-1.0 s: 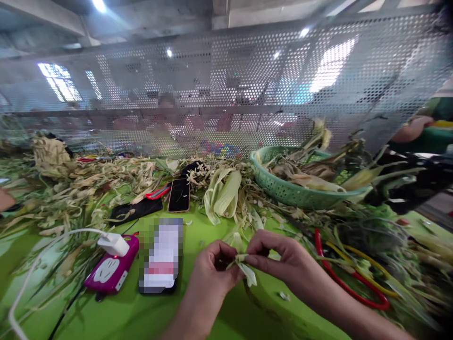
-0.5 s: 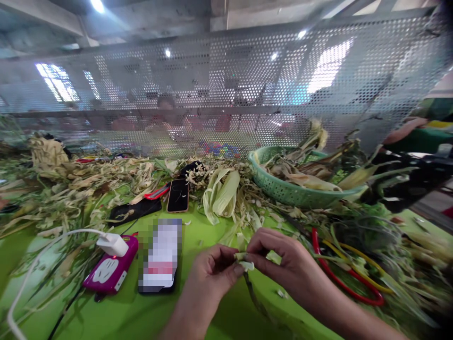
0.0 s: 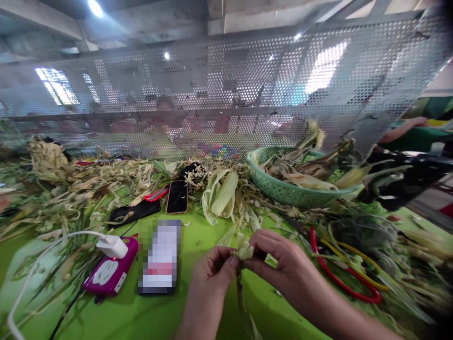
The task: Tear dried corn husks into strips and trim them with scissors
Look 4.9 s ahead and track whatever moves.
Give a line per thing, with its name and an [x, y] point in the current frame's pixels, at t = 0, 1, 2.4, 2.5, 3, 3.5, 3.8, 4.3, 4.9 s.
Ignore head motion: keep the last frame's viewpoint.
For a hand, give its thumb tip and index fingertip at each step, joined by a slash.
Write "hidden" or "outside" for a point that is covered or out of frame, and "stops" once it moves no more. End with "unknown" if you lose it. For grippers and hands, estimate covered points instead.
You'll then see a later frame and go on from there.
braided corn husk strip: [240, 279] [236, 269] [231, 285] [228, 287] [228, 299] [232, 287] [234, 287] [233, 290] [232, 301]
left hand: [240, 254]/[240, 255] [240, 255]/[236, 264] [233, 252]/[227, 248] [232, 251]/[228, 249] [240, 257]/[238, 260] [232, 253]/[229, 251] [233, 253]/[229, 250] [235, 256]/[229, 252] [253, 270]/[240, 262]
right hand: [245, 255]/[257, 267] [242, 255]/[239, 247] [239, 255]/[241, 263] [238, 257]/[243, 264] [243, 253]/[250, 257] [247, 250]/[248, 250] [244, 257]/[240, 254] [242, 264]/[239, 267] [264, 245]/[260, 246]

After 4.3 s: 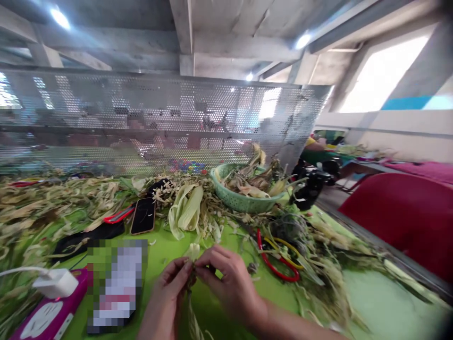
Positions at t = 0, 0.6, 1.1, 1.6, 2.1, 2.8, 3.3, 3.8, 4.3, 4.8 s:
braided corn husk strip: [190, 295] [188, 305] [193, 298] [206, 282] [192, 270] [199, 275] [210, 254] [196, 281] [202, 247] [195, 283]
thin tying string: hidden hidden [242, 245] [235, 246] [232, 231] [218, 241] [221, 248] hidden hidden hidden
left hand: [193, 262]/[190, 261] [205, 271]/[198, 268] [208, 245]/[205, 243] [222, 239]/[221, 239] [205, 233]/[205, 234] [212, 237]/[209, 241] [226, 255]/[222, 258] [211, 238]/[207, 243] [212, 244]/[212, 246] [219, 247]/[218, 247]
right hand: [198, 268]/[196, 272] [215, 248]/[214, 249] [245, 238]/[247, 239] [229, 234]/[236, 236] [231, 216]/[235, 219] [224, 239]/[226, 243] [224, 243]/[223, 247] [218, 246]/[218, 252] [222, 253]/[222, 265] [219, 241]/[222, 248]

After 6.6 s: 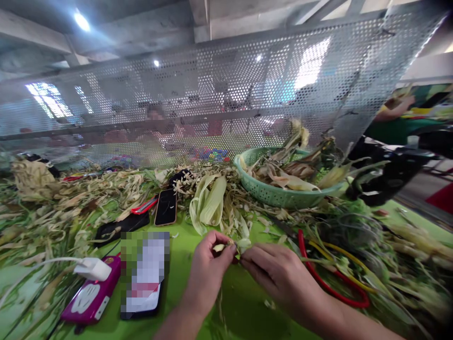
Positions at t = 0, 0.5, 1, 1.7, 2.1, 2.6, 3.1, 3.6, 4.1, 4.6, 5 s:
braided corn husk strip: [221, 293] [235, 256] [241, 267] [242, 261] [242, 265] [242, 267] [237, 268] [241, 282] [238, 291] [233, 281] [236, 280]
left hand: [236, 245]/[232, 246] [231, 251]/[239, 250] [231, 259]/[244, 253] [236, 249]/[238, 247] [239, 253]/[242, 257] [239, 254]/[246, 257] [237, 253]/[234, 250] [244, 266]/[243, 265] [253, 269]/[245, 266] [243, 256]/[238, 255] [243, 256]/[235, 254]
right hand: [245, 260]/[245, 268] [245, 253]/[248, 265] [244, 255]/[246, 258] [244, 253]/[249, 256] [243, 257]/[249, 260] [244, 259]/[249, 263] [254, 250]/[252, 256] [251, 257]/[252, 264] [253, 243]/[248, 239] [248, 256]/[246, 257] [249, 257]/[246, 262]

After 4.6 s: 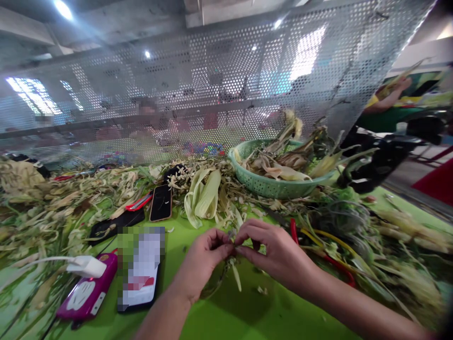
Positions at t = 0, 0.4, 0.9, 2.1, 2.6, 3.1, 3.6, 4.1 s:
braided corn husk strip: [226, 270] [229, 269] [230, 268] [234, 265] [236, 269] stops

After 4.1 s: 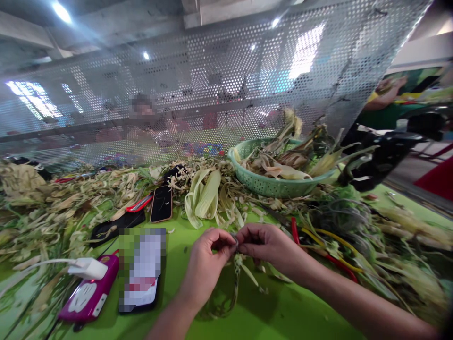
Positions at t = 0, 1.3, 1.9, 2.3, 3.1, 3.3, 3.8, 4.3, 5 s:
braided corn husk strip: [237, 272] [238, 264] [236, 262] [235, 260] [230, 269] [232, 272] [242, 278] [247, 280] [248, 285]
left hand: [234, 247]/[236, 245] [236, 244]/[230, 242] [235, 241]/[231, 241] [229, 233]/[228, 237] [234, 243]/[226, 239] [237, 246]/[231, 242] [243, 253]/[238, 250] [242, 251]/[237, 249] [241, 256]/[239, 255]
right hand: [237, 249]/[238, 247] [251, 247]/[249, 247] [237, 244]/[244, 246] [238, 242]/[245, 247] [241, 244]/[242, 247] [239, 245]/[243, 248] [237, 245]/[243, 248] [245, 246]/[232, 241] [249, 241]/[237, 242]

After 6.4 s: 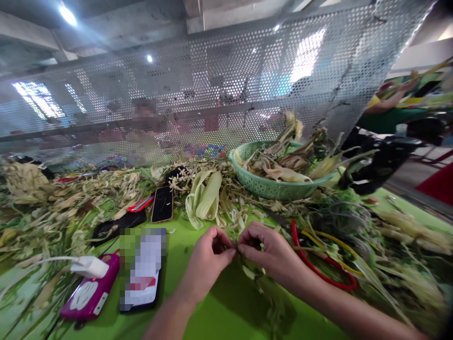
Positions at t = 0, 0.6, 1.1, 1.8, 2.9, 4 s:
braided corn husk strip: [259, 281] [257, 281] [256, 279] [249, 276] [225, 274] [217, 285]
left hand: [237, 250]/[230, 245] [230, 249]/[237, 246] [233, 247]/[235, 247] [233, 245]/[235, 240] [222, 232]/[222, 233] [233, 245]/[233, 244]
right hand: [243, 245]/[244, 250] [244, 246]/[244, 251] [242, 243]/[242, 248] [239, 242]/[243, 247] [239, 238]/[245, 243] [242, 243]/[239, 240]

